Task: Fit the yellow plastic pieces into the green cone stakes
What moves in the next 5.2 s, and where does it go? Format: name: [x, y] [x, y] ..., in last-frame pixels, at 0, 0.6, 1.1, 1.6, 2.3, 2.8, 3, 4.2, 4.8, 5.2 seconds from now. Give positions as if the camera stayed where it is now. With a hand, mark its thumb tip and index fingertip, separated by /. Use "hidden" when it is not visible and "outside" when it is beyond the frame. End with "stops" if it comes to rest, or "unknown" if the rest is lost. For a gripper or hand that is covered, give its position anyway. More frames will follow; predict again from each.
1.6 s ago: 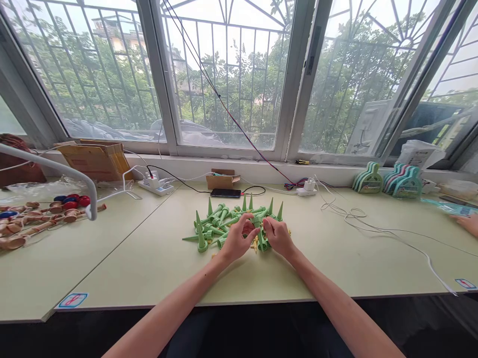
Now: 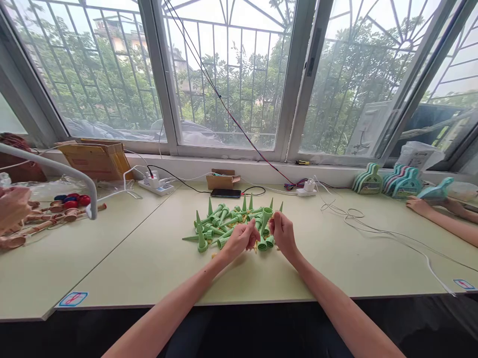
green cone stake: [263, 225] [261, 222] [258, 222] [259, 223] [255, 225] [256, 227] [256, 227] [255, 219] stops
left hand: [256, 219]/[260, 243] [254, 219]/[263, 246] [253, 218]/[264, 241] [254, 219]/[265, 238] [249, 216]/[258, 243] [252, 218]/[260, 237] [252, 219]/[259, 237] [258, 225]/[261, 229] [260, 228]/[260, 229] [265, 241]/[264, 235]
right hand: [277, 213]/[273, 226] [269, 218]/[268, 231] [267, 220]/[265, 230] [267, 220]/[263, 228] [263, 224]/[258, 229] [264, 223]/[259, 227] [264, 222]/[259, 227] [264, 220]/[260, 225] [264, 220]/[261, 227] [261, 222]/[267, 235]

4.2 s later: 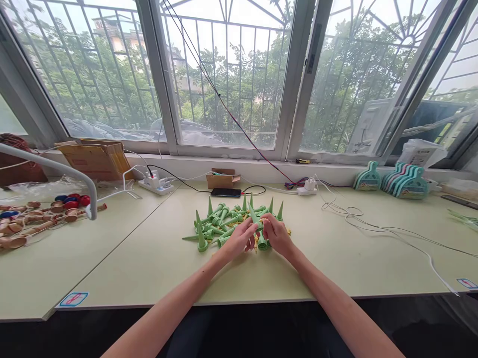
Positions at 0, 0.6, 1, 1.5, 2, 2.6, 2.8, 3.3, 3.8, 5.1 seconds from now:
left hand: [258, 224]/[262, 228] [260, 227]/[260, 228] [265, 241]/[264, 234] [265, 241]/[257, 245] [260, 239]/[259, 244] [258, 236]/[263, 239] [257, 234]/[260, 241] [259, 233]/[257, 243] [259, 223]/[256, 221] [258, 225]/[259, 221]
right hand: [264, 220]/[260, 225] [264, 220]/[261, 226] [261, 222]/[268, 234] [260, 224]/[264, 234] [260, 229]/[256, 228] [259, 232]/[251, 228] [259, 233]/[250, 229] [258, 229]/[255, 228] [261, 222]/[259, 225] [260, 225]/[264, 232]

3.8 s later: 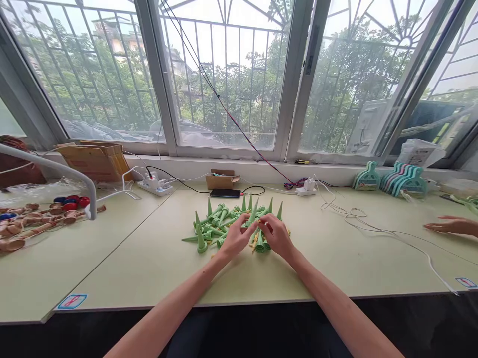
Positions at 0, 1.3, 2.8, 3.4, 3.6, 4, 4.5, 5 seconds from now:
green cone stake: [252, 216] [255, 219] [257, 225] [255, 223] [254, 222] [255, 227] [255, 225] [253, 223]
left hand: [259, 223]/[255, 222] [257, 226]/[258, 222] [257, 229]/[262, 225] [258, 229]/[260, 227] [258, 228]/[258, 229] [258, 230]/[261, 232] [261, 232]/[255, 238] [261, 230]/[255, 235]
right hand: [261, 223]/[258, 225] [260, 225]/[263, 232] [262, 222]/[267, 234] [261, 220]/[267, 233] [260, 220]/[265, 232] [259, 222]/[267, 235] stops

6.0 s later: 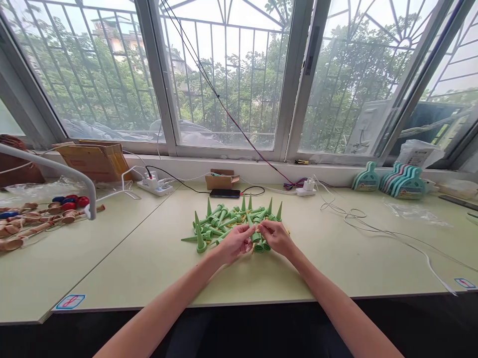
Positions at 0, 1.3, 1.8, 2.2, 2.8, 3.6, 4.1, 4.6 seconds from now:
left hand: [257, 226]/[254, 235] [258, 238]/[261, 238] [261, 235]/[250, 241] [260, 230]/[254, 239] [262, 233]/[257, 239] stops

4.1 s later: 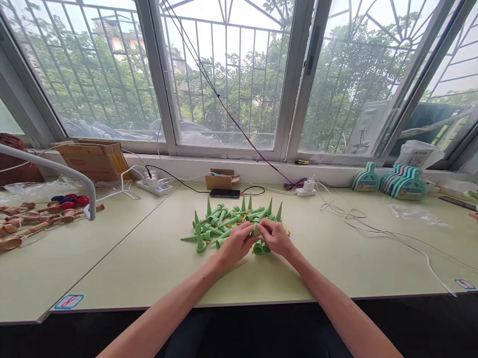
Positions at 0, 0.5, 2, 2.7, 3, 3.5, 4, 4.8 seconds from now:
green cone stake: [255, 232] [254, 228] [257, 230] [256, 232] [256, 231] [251, 221] [251, 226] [251, 231]
left hand: [260, 236]/[248, 242] [262, 235]/[255, 240] [261, 236]/[250, 243] [262, 230]/[251, 241] [261, 230]/[254, 239] [260, 225]/[259, 230] [264, 234]/[260, 229] [256, 230]/[261, 228]

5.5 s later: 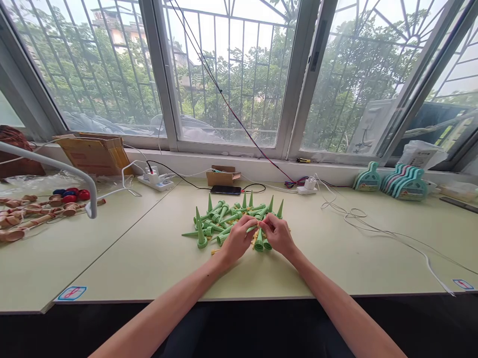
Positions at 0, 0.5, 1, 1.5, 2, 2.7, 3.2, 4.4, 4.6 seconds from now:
left hand: [255, 228]/[262, 225] [254, 229]/[262, 225] [256, 228]/[261, 224] [256, 227]/[261, 225] [257, 228]/[260, 228] [257, 228]/[259, 230] [256, 229]/[259, 227] [253, 218]/[251, 215] [254, 223]/[249, 224]
right hand: [260, 222]/[266, 229] [260, 222]/[267, 230] [260, 221]/[265, 228] [260, 220]/[264, 227] [260, 221]/[263, 228] [260, 222]/[262, 229] [261, 221]/[262, 227] [264, 216]/[263, 219] [264, 217]/[263, 220]

